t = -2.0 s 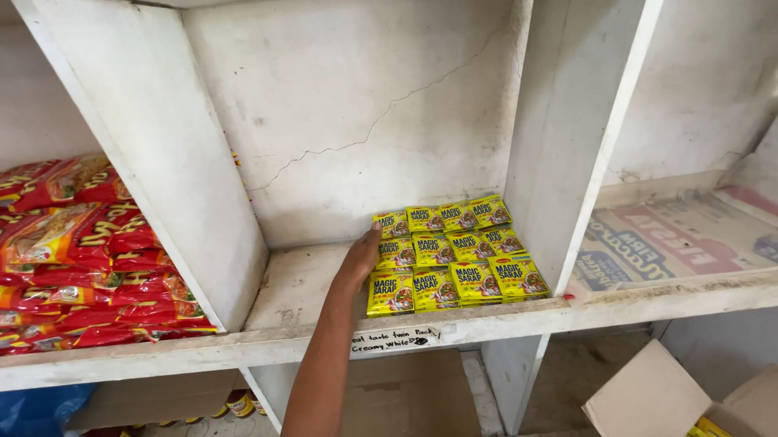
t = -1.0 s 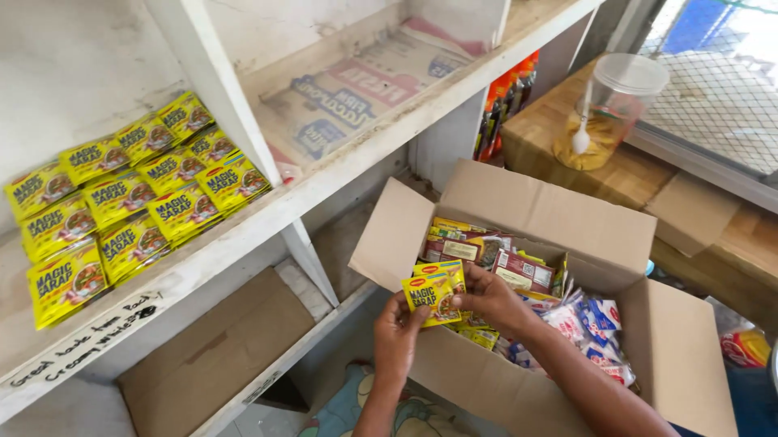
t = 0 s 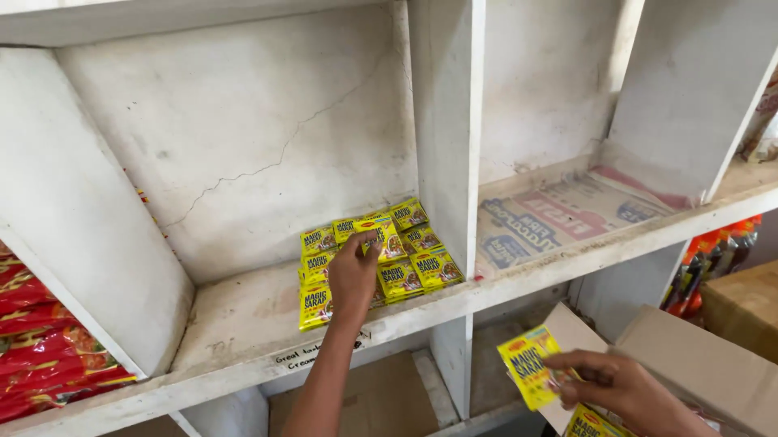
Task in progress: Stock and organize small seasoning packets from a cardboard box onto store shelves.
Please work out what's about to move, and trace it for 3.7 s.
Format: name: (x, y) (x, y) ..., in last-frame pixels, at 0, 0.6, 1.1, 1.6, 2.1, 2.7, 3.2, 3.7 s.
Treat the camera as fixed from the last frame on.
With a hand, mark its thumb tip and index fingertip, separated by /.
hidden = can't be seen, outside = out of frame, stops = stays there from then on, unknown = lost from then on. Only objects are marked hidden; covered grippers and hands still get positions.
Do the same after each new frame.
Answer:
yellow Magic Sarap packet: (381, 238) (391, 241) (395, 245) (396, 246) (392, 248) stops
yellow Magic Sarap packet: (535, 367) (433, 238) (417, 233) (416, 239) (416, 243) (413, 244) (423, 238) (423, 238)
left hand: (381, 247)/(375, 237) (399, 252)/(397, 246) (393, 252)/(387, 254) (392, 253)/(389, 252) (374, 247)/(378, 240) (347, 241)/(350, 225) (362, 237)/(365, 227) (490, 389)/(515, 390)
right hand: (561, 386)/(548, 362) (440, 254)/(436, 236) (429, 229)/(418, 218) (431, 230)/(431, 228) (428, 238)/(426, 238) (421, 242)/(415, 246) (466, 308)/(446, 292) outside

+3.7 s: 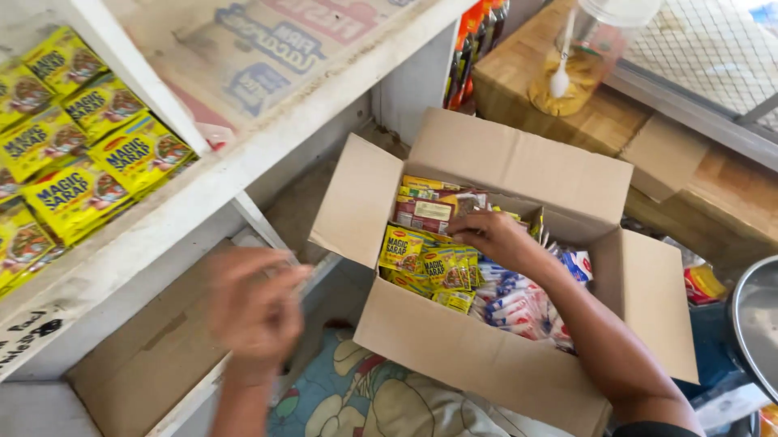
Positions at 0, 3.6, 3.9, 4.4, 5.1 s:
yellow Magic Sarap packet: hidden hidden (355, 234) (82, 291) (248, 395)
yellow Magic Sarap packet: hidden hidden (361, 260) (107, 289) (322, 328)
left hand: (280, 277)/(302, 270) (54, 254)/(40, 224) (296, 305)/(255, 247) (83, 315)/(27, 285) (232, 401)/(202, 374)
right hand: (457, 238)/(450, 229) (405, 228)/(398, 208) (366, 228)/(362, 207) (130, 275)/(116, 265) (325, 311)/(303, 291)

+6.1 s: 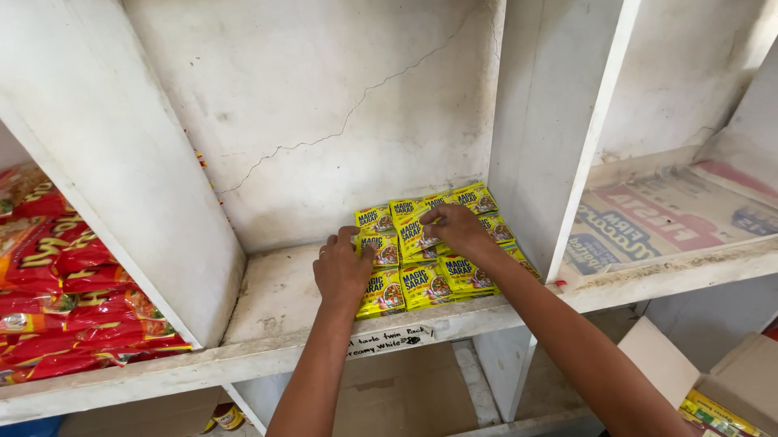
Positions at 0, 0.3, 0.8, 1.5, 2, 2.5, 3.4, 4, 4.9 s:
left hand: (372, 246)/(356, 232) (378, 247)/(370, 237) (384, 247)/(374, 239) (371, 244)/(361, 235) (371, 243)/(360, 236) (352, 228)/(340, 221) (369, 226)/(355, 210) (383, 240)/(367, 221) (391, 269)/(376, 218)
right hand: (427, 230)/(425, 221) (423, 237)/(424, 231) (411, 247)/(410, 235) (416, 248)/(407, 236) (420, 253)/(417, 241) (429, 209)/(427, 204) (424, 214)/(420, 208) (415, 269)/(408, 240) (418, 268)/(410, 244)

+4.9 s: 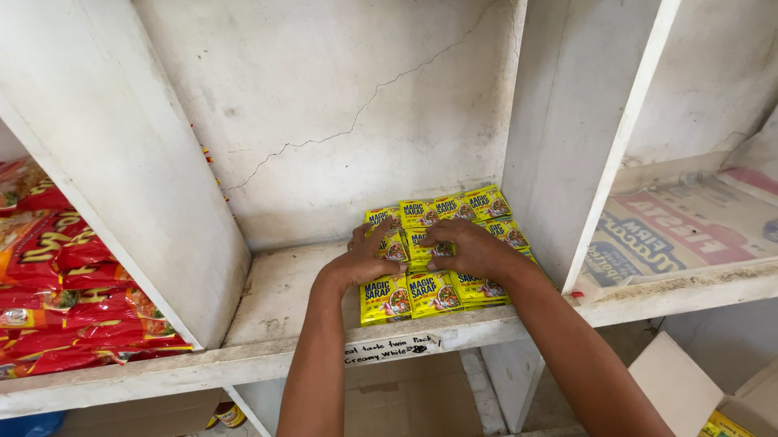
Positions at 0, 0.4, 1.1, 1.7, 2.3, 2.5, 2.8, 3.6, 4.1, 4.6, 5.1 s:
left hand: (403, 271)/(388, 218) (396, 227)/(365, 206) (378, 259)/(363, 212) (392, 251)/(370, 215) (401, 274)/(392, 224) (402, 270)/(391, 222) (393, 251)/(379, 214) (362, 253)/(365, 235) (369, 244)/(363, 237) (372, 246)/(364, 232) (374, 252)/(359, 236)
right hand: (431, 271)/(423, 246) (432, 271)/(426, 245) (432, 270)/(427, 245) (457, 205)/(457, 200) (429, 273)/(417, 246) (430, 272)/(419, 244) (429, 271)/(419, 244) (426, 257)/(425, 240) (420, 266)/(408, 246) stops

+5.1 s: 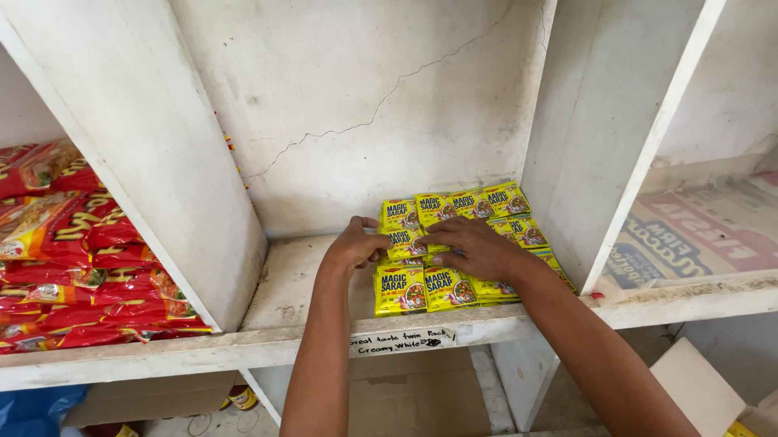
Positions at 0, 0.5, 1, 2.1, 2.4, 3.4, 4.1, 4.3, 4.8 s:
left hand: (390, 244)/(375, 227) (379, 243)/(370, 227) (376, 242)/(372, 227) (398, 231)/(387, 217) (416, 270)/(405, 215) (411, 222)/(391, 204) (396, 270)/(403, 259) (471, 385)/(482, 378) outside
right hand: (435, 264)/(420, 243) (439, 261)/(433, 237) (438, 262)/(432, 238) (458, 219)/(455, 213) (449, 235)/(448, 225) (444, 248)/(440, 230) (566, 297)/(557, 290) (659, 435)/(650, 422) outside

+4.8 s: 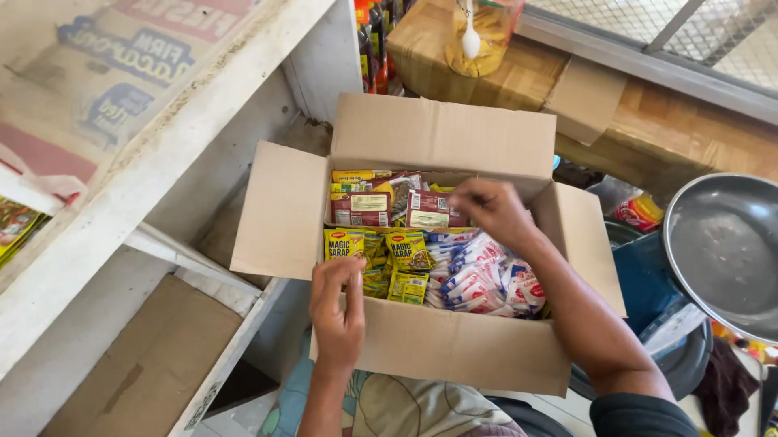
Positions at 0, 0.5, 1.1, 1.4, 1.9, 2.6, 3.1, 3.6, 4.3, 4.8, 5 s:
yellow Magic Sarap packet: (408, 251) (408, 255) (398, 241) (396, 253) (393, 245) (369, 242) (372, 235) (378, 231) (309, 276) outside outside
yellow Magic Sarap packet: hidden hidden (410, 234) (408, 236) (431, 221) (432, 240) (457, 195) (433, 209) (409, 204) (377, 203) (363, 203)
left hand: (356, 275)/(360, 262) (374, 236)/(367, 220) (394, 243)/(379, 218) (399, 249)/(389, 234) (401, 252)/(395, 247) (343, 234)/(348, 233) (378, 248)/(359, 221) (381, 239)/(369, 214) (323, 267)/(314, 249) outside outside
right hand: (455, 199)/(452, 199) (417, 268)/(421, 259) (425, 243)/(429, 239) (421, 240)/(421, 214) (438, 211)/(440, 211) (454, 232)/(445, 210) (473, 201)/(471, 192) (460, 212)/(458, 205) (454, 176)/(444, 172) unknown

